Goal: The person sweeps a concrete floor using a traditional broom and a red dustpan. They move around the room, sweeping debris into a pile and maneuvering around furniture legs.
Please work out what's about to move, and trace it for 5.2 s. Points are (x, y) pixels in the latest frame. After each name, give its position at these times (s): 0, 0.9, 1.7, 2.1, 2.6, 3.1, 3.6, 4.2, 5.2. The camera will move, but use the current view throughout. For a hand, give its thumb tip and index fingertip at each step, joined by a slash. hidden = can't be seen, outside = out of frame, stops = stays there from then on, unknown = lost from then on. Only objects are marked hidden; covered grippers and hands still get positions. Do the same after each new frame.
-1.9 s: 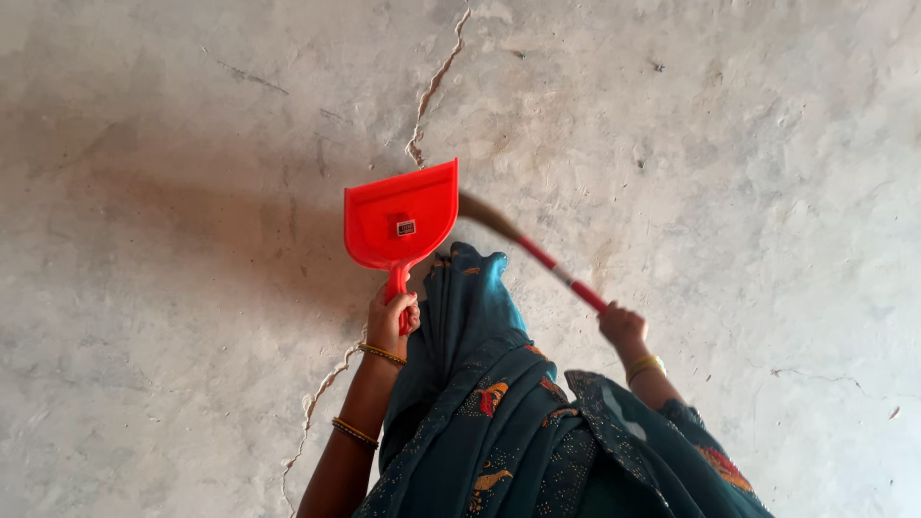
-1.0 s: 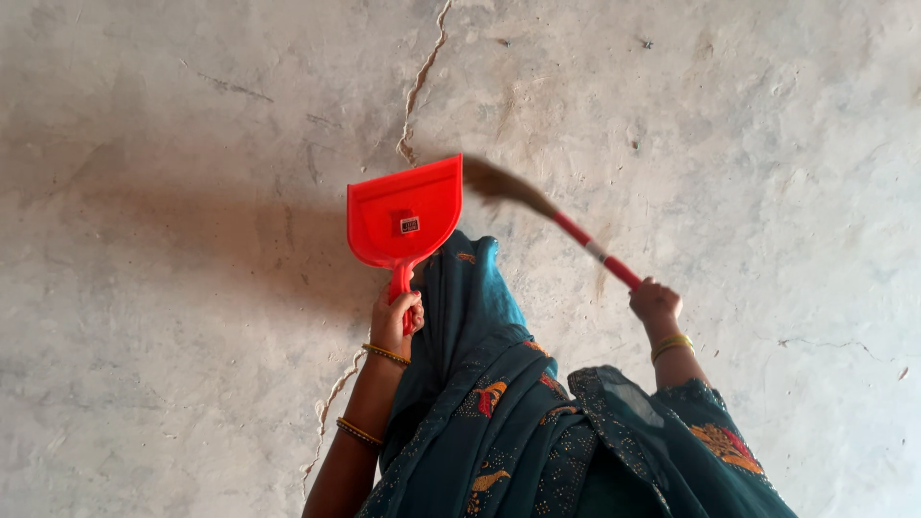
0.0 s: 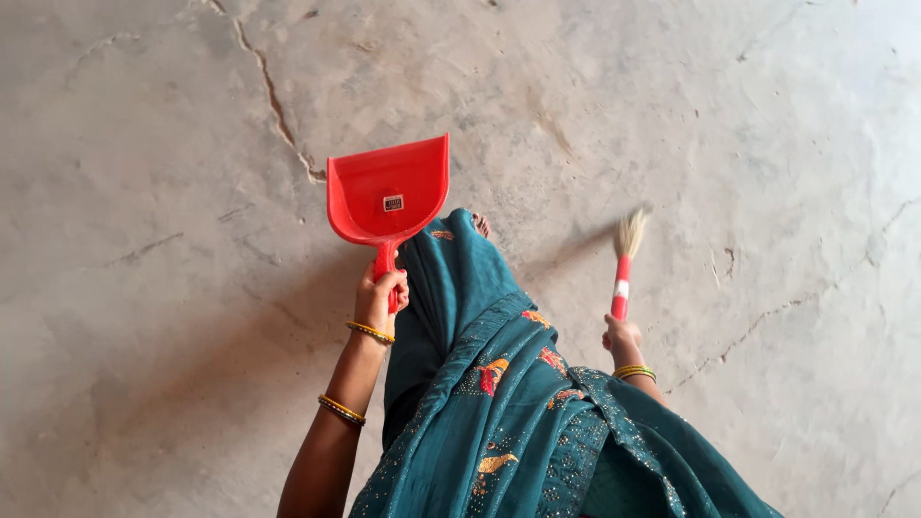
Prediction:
red plastic dustpan: (389, 201) (403, 238) (377, 228) (388, 208) (376, 215) (407, 195) (494, 136) (566, 64) (650, 40)
grass broom with red handle: (623, 266) (494, 129) (459, 152) (483, 143) (446, 161) (497, 119) (672, 206) (620, 58) (717, 99)
left hand: (401, 270)/(397, 257) (424, 303)/(416, 288) (403, 294)/(395, 280) (406, 277)/(400, 260) (398, 281)/(390, 266) (423, 264)/(416, 249) (500, 205)/(492, 191) (572, 138)/(559, 124) (648, 106)/(636, 96)
right hand: (602, 308)/(610, 324) (526, 216)/(535, 226) (482, 241)/(485, 240) (506, 245)/(515, 253) (480, 248)/(474, 239) (526, 222)/(533, 229) (636, 244)/(640, 255) (646, 145)/(646, 145) (699, 165)/(694, 174)

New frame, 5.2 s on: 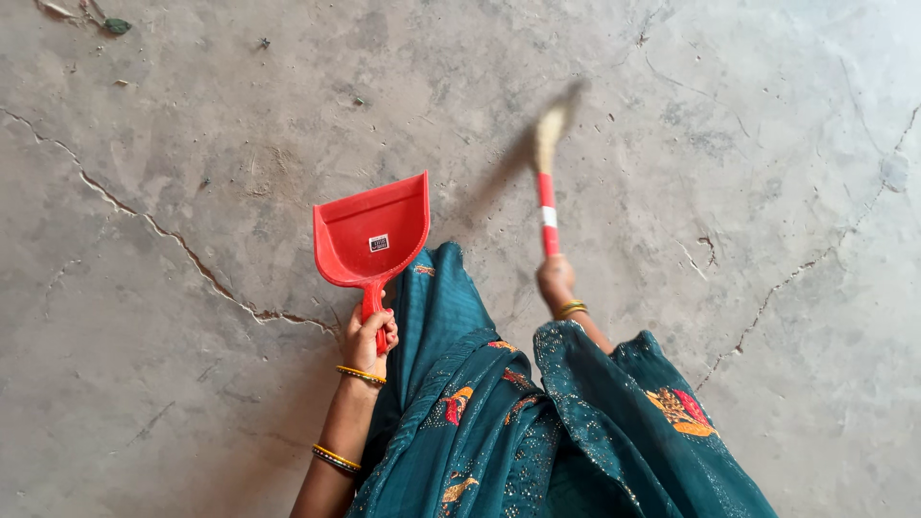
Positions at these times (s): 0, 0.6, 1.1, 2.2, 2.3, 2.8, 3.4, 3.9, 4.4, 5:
red plastic dustpan: (373, 242) (407, 223) (434, 138) (554, 48) (571, 41) outside outside outside outside outside
grass broom with red handle: (544, 181) (531, 136) (675, 224) (658, 113) (709, 138) (764, 185) (685, 90) (840, 126) (856, 158) outside
left hand: (388, 311)/(383, 295) (417, 293)/(412, 278) (430, 209)/(427, 198) (523, 108)/(523, 102) (541, 100)/(538, 93) (655, 53)/(650, 49) (706, 49)/(699, 43) (746, 24)/(737, 22) outside outside
right hand: (549, 254)/(549, 262) (558, 248)/(576, 248) (639, 249)/(643, 263) (621, 206)/(618, 220) (655, 213)/(647, 228) (721, 220)/(727, 237) (685, 129)/(695, 133) (779, 179)/(769, 199) (808, 182)/(813, 202) (761, 38)/(758, 44)

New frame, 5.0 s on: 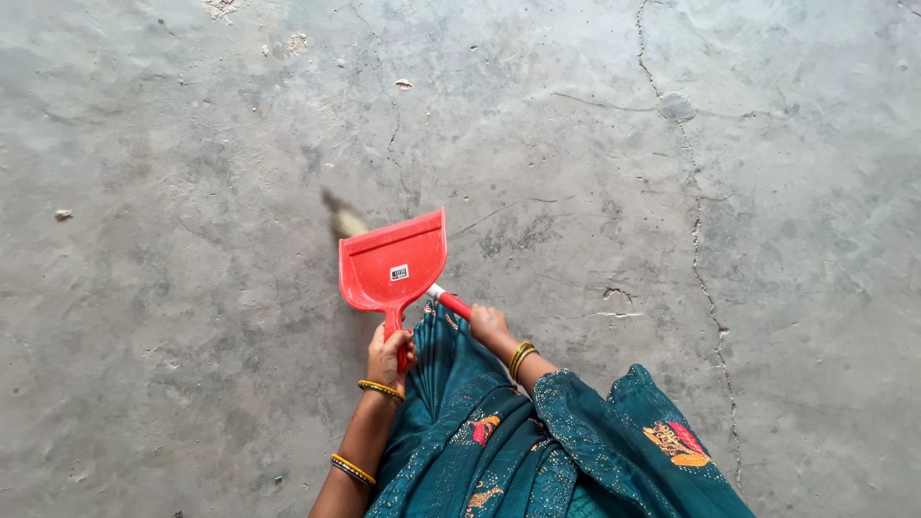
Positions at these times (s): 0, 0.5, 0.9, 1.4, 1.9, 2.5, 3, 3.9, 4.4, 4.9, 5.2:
red plastic dustpan: (394, 270) (420, 241) (464, 199) (495, 180) (554, 158) (617, 156) (650, 149) (778, 102) (823, 110) (842, 113) (854, 111)
grass broom with red handle: (436, 292) (536, 217) (673, 236) (552, 182) (580, 189) (772, 285) (674, 177) (833, 286) (806, 234) (759, 172) (827, 195)
left hand: (408, 333)/(403, 318) (425, 303)/(422, 291) (465, 262)/(461, 251) (497, 240)/(493, 231) (543, 215)/(539, 209) (598, 209)/(592, 203) (632, 201)/(625, 193) (739, 127)/(734, 127) (782, 121)/(776, 123) (800, 120)/(795, 123) (813, 120)/(806, 122)
right hand: (470, 314)/(474, 312) (554, 303)/(571, 305) (648, 270)/(653, 286) (580, 249)/(587, 247) (605, 246)/(619, 247) (730, 303)/(728, 320) (667, 237)/(665, 241) (780, 299)/(770, 313) (767, 268)/(756, 274) (748, 195)/(757, 205) (779, 238)/(778, 258)

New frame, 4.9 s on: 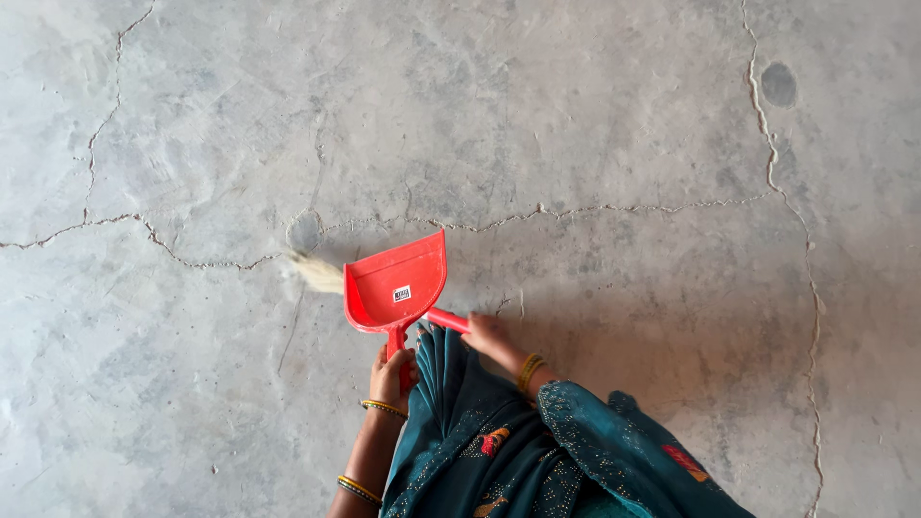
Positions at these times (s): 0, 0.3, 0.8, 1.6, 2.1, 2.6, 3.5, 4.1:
red plastic dustpan: (397, 291) (396, 280) (395, 230) (406, 149) (416, 124) (405, 131) (389, 88) (336, 30)
grass broom with red handle: (435, 315) (462, 244) (579, 178) (452, 158) (548, 89) (510, 100) (516, 42) (467, 24)
left hand: (407, 352)/(404, 340) (408, 340)/(404, 331) (413, 283)/(407, 276) (427, 199)/(421, 197) (437, 175)/(431, 175) (436, 176)/(426, 173) (412, 135)/(406, 135) (359, 70)/(354, 70)
right hand: (460, 334)/(470, 322) (508, 312)/(526, 309) (580, 229)/(588, 239) (480, 178)/(483, 182) (565, 143)/(571, 150) (523, 152)/(536, 148) (535, 99)/(542, 105) (483, 65)/(487, 74)

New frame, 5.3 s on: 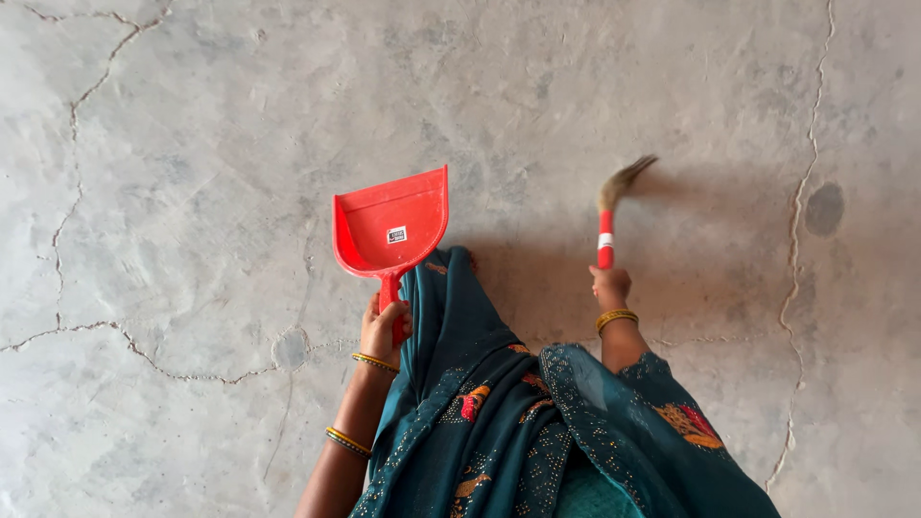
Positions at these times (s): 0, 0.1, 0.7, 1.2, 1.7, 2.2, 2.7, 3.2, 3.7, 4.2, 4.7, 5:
red plastic dustpan: (391, 233) (393, 231) (384, 221) (416, 204) (443, 182) (457, 162) (462, 83) (443, 43) (453, 18) outside outside outside
grass broom with red handle: (606, 219) (577, 204) (439, 232) (567, 162) (608, 151) (505, 179) (584, 73) (578, 46) (498, 82) outside outside outside
left hand: (402, 305)/(398, 292) (403, 300)/(399, 287) (401, 291)/(397, 281) (428, 274)/(422, 262) (458, 251)/(448, 240) (467, 232)/(457, 220) (461, 153)/(454, 144) (440, 106)/(435, 101) (449, 76)/(446, 73) (488, 8)/(483, 8) outside outside
right hand: (585, 260)/(593, 275) (566, 261)/(578, 268) (467, 250)/(470, 238) (575, 251)/(590, 248) (613, 214)/(622, 213) (516, 186)/(517, 180) (593, 161)/(607, 159) (598, 100)/(596, 112) (524, 110)/(530, 93) (641, 56)/(656, 61) (647, 21)/(649, 27) (579, 6)/(576, 34)

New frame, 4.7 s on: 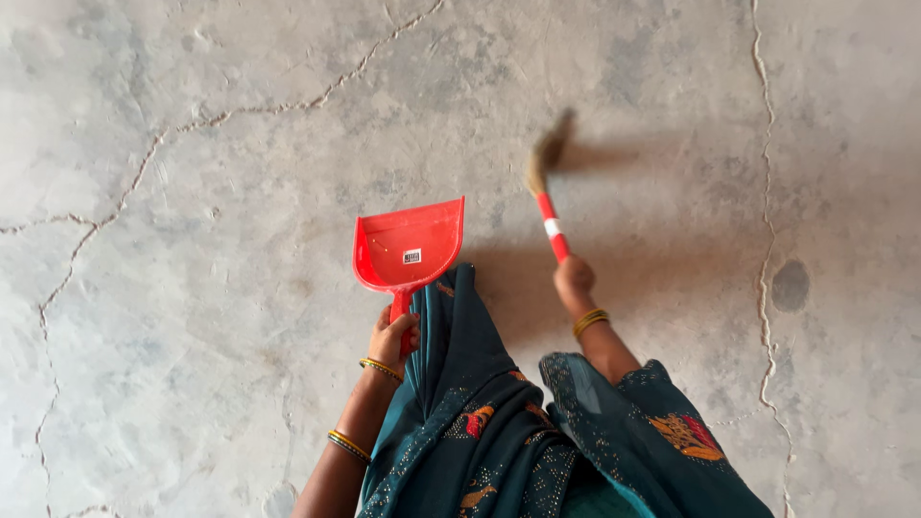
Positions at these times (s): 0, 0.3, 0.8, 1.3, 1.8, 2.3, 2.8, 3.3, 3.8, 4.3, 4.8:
red plastic dustpan: (409, 253) (409, 249) (440, 222) (454, 209) (461, 208) (474, 187) (484, 102) (470, 64) (469, 38) outside outside
grass broom with red handle: (544, 201) (438, 189) (465, 172) (632, 191) (469, 158) (503, 137) (668, 144) (559, 67) (486, 115) (538, 46) (706, 3)
left hand: (412, 317)/(408, 303) (416, 311)/(413, 299) (441, 288)/(438, 275) (455, 272)/(450, 259) (465, 270)/(459, 260) (472, 248)/(468, 239) (479, 162)/(474, 156) (470, 122)/(465, 121) (467, 91)/(466, 97) (504, 39)/(502, 44) outside
right hand: (563, 261)/(567, 261) (496, 257)/(499, 273) (539, 273)/(550, 255) (626, 235)/(638, 240) (523, 215)/(522, 236) (555, 233)/(567, 217) (648, 185)/(659, 193) (570, 128)/(571, 135) (513, 140)/(516, 139) (594, 108)/(597, 100) (672, 67)/(675, 75)

